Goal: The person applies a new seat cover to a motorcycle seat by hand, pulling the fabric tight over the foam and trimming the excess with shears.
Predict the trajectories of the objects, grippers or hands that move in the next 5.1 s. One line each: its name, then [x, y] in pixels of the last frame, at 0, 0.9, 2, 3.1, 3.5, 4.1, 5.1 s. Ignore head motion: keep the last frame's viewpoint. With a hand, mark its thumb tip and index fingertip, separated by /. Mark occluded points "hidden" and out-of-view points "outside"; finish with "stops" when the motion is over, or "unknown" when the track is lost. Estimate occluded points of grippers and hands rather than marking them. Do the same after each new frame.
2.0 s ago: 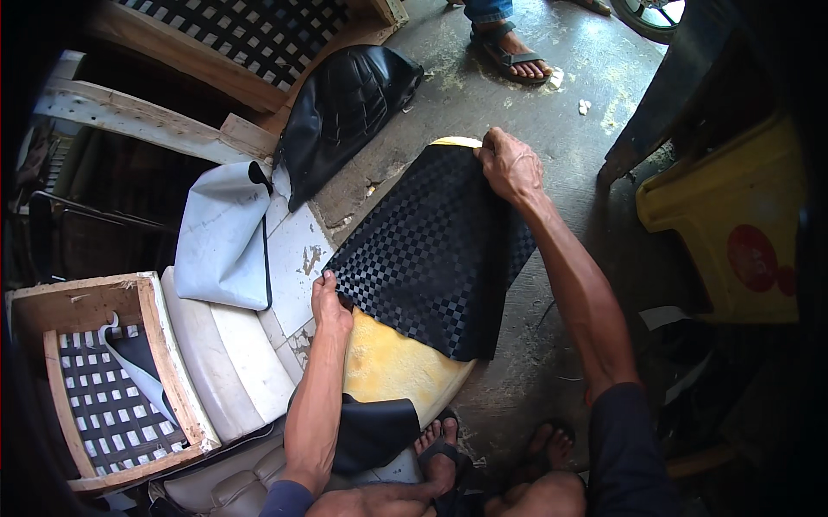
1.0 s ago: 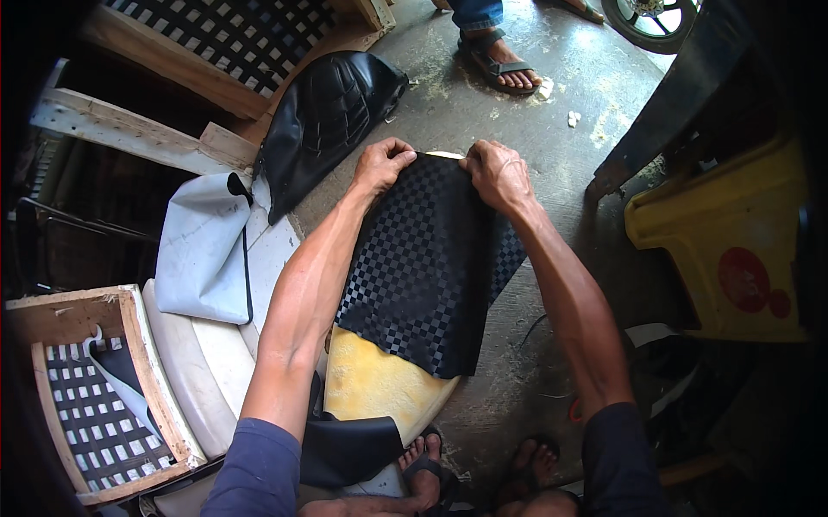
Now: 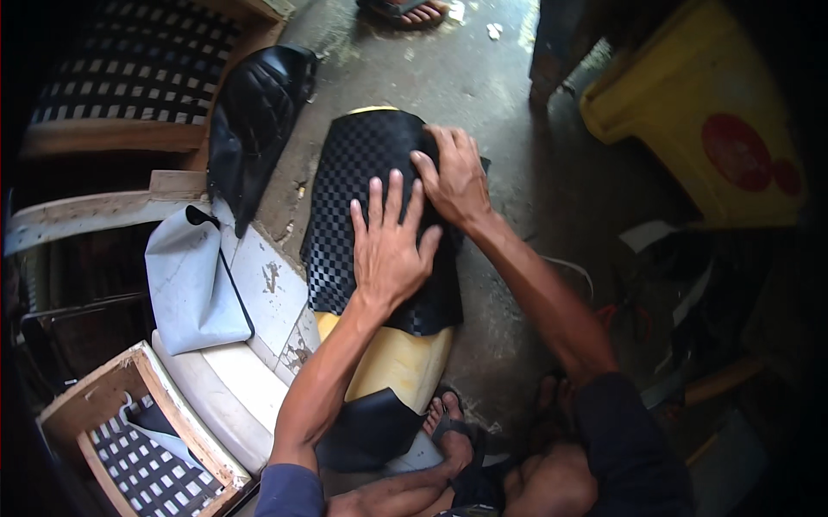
black checkered cover fabric: [382, 220] [383, 212] [350, 229] [335, 246] stops
yellow foam motorcycle seat: [384, 304] [360, 300] [308, 304] [302, 315] [301, 315] stops
orange-handled shears: hidden [600, 305] [513, 331] [397, 372] [390, 378] stops
plain black vinyl piece: [369, 429] [369, 429] [266, 431] [249, 420] [249, 421] [248, 423] [250, 428]
left hand: [432, 229]/[416, 182] [444, 316]/[444, 290] [362, 350]/[360, 316] [338, 363]/[344, 331] unknown
right hand: [419, 158]/[429, 129] [611, 325]/[630, 301] [521, 361]/[537, 325] [392, 387]/[386, 377] [381, 394]/[377, 384] stops

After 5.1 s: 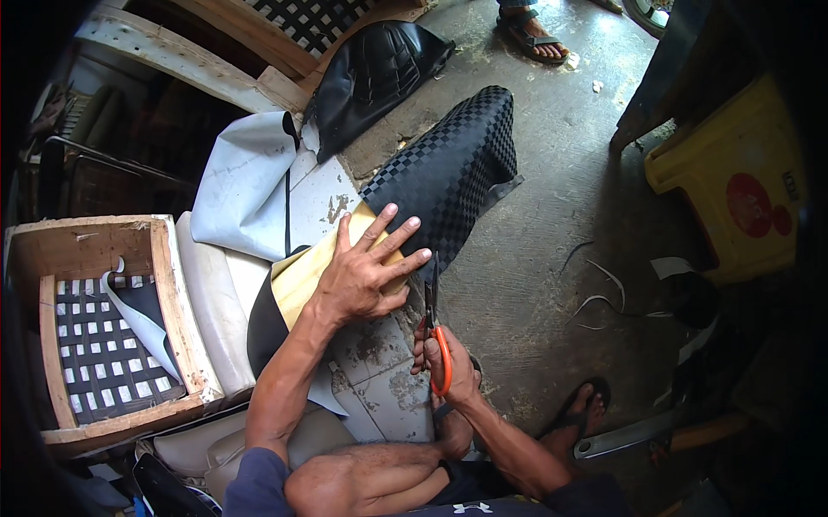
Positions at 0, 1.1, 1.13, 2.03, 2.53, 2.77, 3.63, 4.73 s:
black checkered cover fabric: [446, 177] [469, 201] [471, 204] [477, 207] stops
yellow foam motorcycle seat: [373, 237] [416, 262] stops
orange-handled shears: [433, 330] [499, 324] [500, 325] [475, 353] [477, 367] [477, 365] [485, 364] [586, 305]
plain black vinyl piece: [268, 330] [329, 325] [331, 325] [333, 333] stops
left hand: [400, 290]/[429, 258] [468, 341]/[478, 318] [467, 342]/[476, 320] [455, 295]/[449, 302] [454, 293]/[450, 300] [454, 293]/[450, 301] [456, 293]/[452, 300] [421, 298]/[418, 292]
right hand: [426, 339]/[415, 336] [489, 336]/[487, 327] [489, 336]/[486, 329] [462, 362]/[471, 365] [467, 375]/[477, 380] [467, 374]/[477, 380] [479, 372]/[495, 372] [573, 321]/[593, 305]

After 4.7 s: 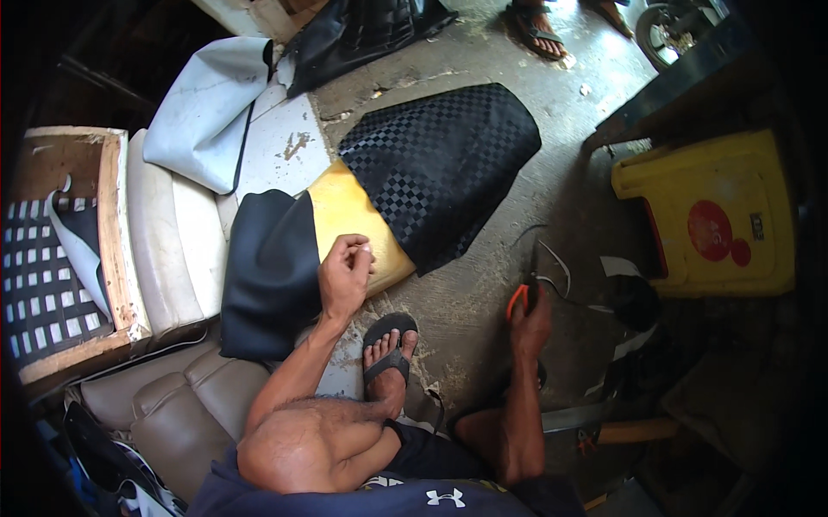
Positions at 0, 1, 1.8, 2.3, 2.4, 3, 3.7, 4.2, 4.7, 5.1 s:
black checkered cover fabric: [440, 171] [481, 186] [401, 238] [402, 251] [401, 251] [417, 240] [400, 252] [393, 251] stops
yellow foam motorcycle seat: [371, 216] [409, 151] [386, 174] [394, 182] [393, 181] [405, 173] [385, 174] stops
plain black vinyl piece: [269, 271] [280, 160] [352, 65] stops
left hand: [369, 249]/[366, 242] [358, 206]/[390, 175] [396, 247]/[378, 208] [346, 244]/[321, 223] [335, 241]/[320, 220] [427, 292]/[440, 258] [332, 200]/[323, 186] [306, 198]/[331, 193] stops
right hand: [515, 298]/[536, 287] [567, 217]/[599, 220] [398, 283]/[415, 245] [455, 240]/[462, 224] [457, 240]/[462, 222] [482, 262]/[484, 249] [446, 200]/[452, 187] [463, 192]/[451, 185] [460, 188]/[452, 182] [463, 184]/[452, 177]

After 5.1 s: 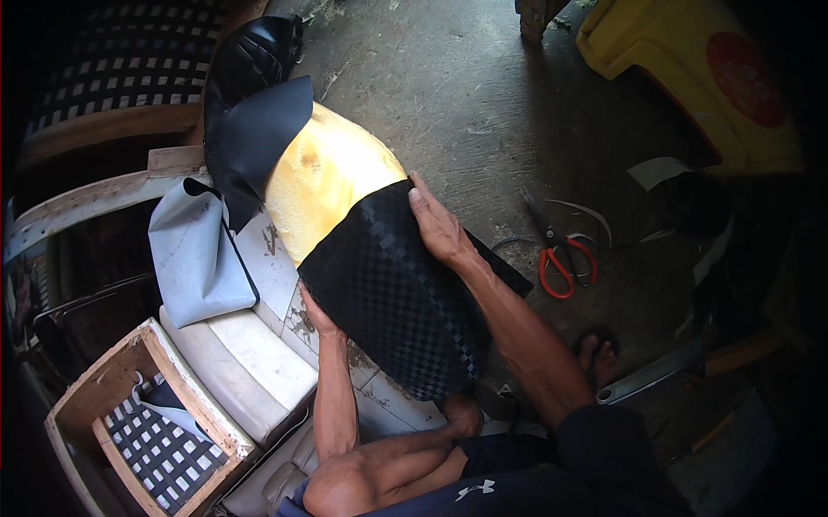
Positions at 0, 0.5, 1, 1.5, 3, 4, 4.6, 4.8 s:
left hand: [300, 282]/[318, 260] [300, 281]/[319, 260] [301, 280]/[320, 257] [300, 280]/[320, 257] [303, 279]/[319, 263] [309, 273]/[302, 266] stops
right hand: [415, 188]/[411, 177] [419, 194]/[407, 187] [410, 268]/[401, 243] [402, 271]/[398, 238] [465, 269]/[465, 272] [408, 178]/[407, 173] stops

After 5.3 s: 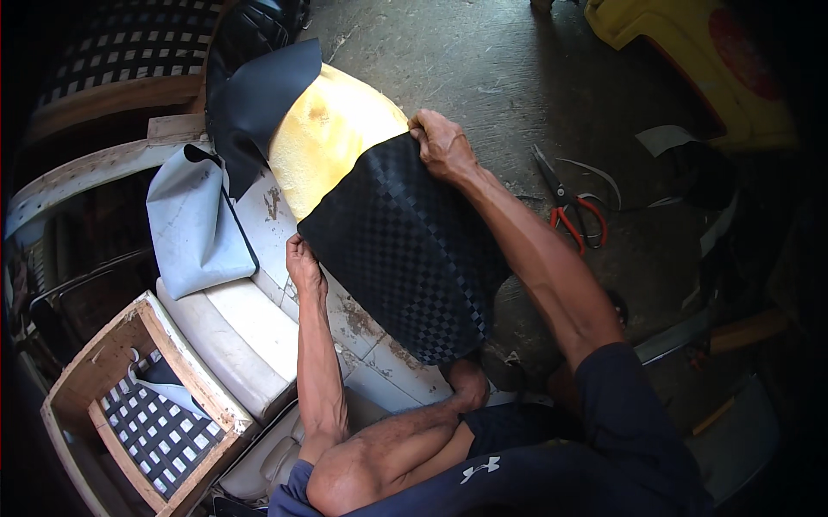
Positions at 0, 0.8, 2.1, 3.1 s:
black checkered cover fabric: [404, 246] [412, 244] [424, 243] [429, 203]
yellow foam motorcycle seat: [353, 165] [353, 165] [366, 171] [367, 152]
orange-handled shears: [565, 199] [565, 199] [566, 200] [508, 337]
left hand: [307, 235]/[306, 232] [327, 179]/[321, 166] [444, 316]/[456, 291] [503, 265]/[499, 211]
right hand: [415, 129]/[416, 126] [481, 213]/[489, 217] [568, 229]/[579, 205] [492, 341]/[485, 334]

